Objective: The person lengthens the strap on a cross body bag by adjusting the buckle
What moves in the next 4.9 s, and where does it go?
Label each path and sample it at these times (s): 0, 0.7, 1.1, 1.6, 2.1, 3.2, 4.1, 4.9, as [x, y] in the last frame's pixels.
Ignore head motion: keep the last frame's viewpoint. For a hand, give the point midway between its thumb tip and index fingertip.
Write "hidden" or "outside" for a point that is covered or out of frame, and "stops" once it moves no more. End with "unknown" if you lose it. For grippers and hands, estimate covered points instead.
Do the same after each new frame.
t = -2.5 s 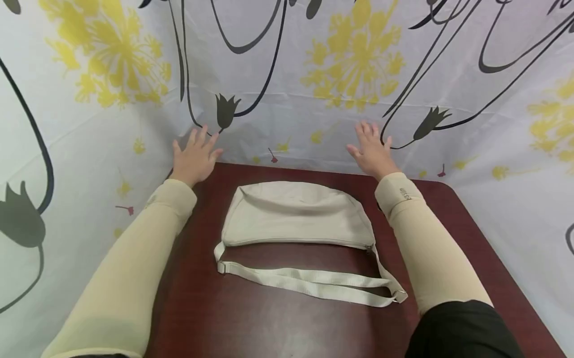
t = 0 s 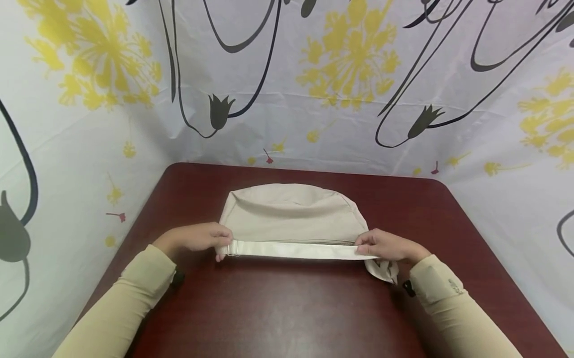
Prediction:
cream cross body bag with strap: [293, 220] [293, 219] [293, 220] [298, 219] [303, 220] [307, 216] stops
left hand: [234, 247] [233, 241] [230, 241] [239, 237] [249, 233] [268, 226] [267, 224] [264, 219]
right hand: [363, 253] [385, 245] [394, 251] [394, 241] [296, 224] [277, 228] [271, 228] [271, 226]

